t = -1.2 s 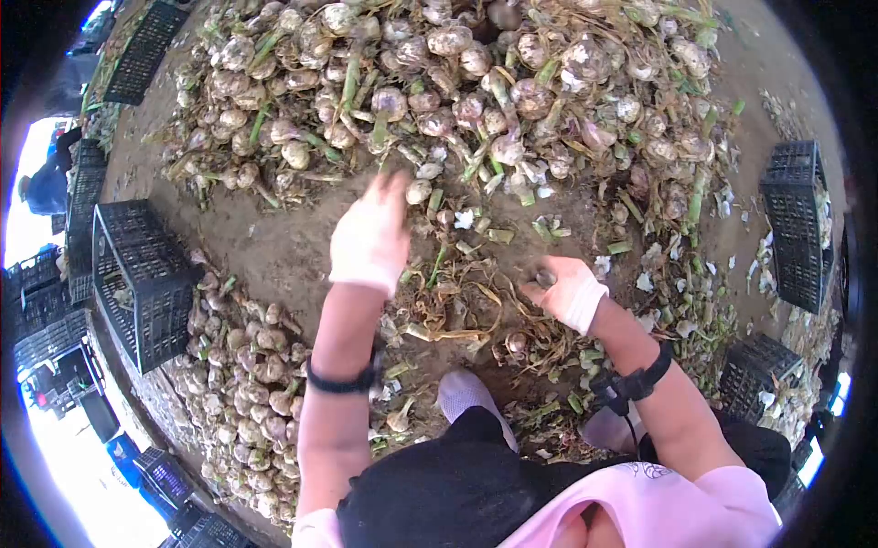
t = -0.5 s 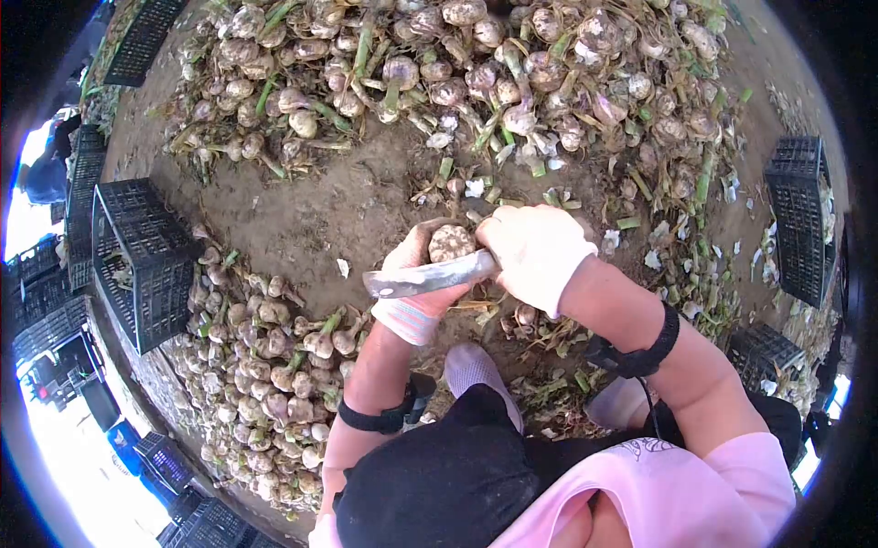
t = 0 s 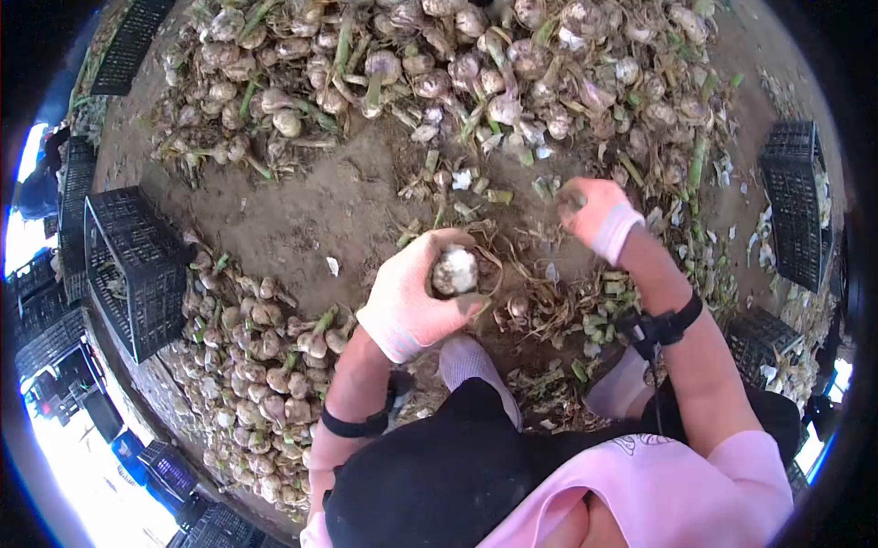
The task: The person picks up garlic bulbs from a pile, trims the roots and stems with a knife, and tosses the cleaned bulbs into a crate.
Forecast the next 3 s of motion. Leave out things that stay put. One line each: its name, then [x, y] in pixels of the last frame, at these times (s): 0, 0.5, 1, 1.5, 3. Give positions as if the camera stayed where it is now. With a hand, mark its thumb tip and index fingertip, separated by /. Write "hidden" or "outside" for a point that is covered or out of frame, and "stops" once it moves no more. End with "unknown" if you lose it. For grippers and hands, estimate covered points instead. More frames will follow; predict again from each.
curved metal knife: [569, 203] [517, 234] [540, 248] [553, 250] [560, 231]
garlic bulb with green stem: [454, 270] [471, 256] hidden hidden hidden
muddy garlic bulb with stalk: hidden hidden hidden [340, 116] [383, 193]
left hand: [487, 302]/[472, 253] [469, 296]/[488, 273] [294, 180]/[260, 150] [360, 137]/[326, 140] [391, 216]/[379, 172]
right hand: [562, 209]/[563, 192] [515, 244]/[514, 233] [535, 261]/[538, 249] [547, 263]/[551, 254] [542, 243]/[543, 228]

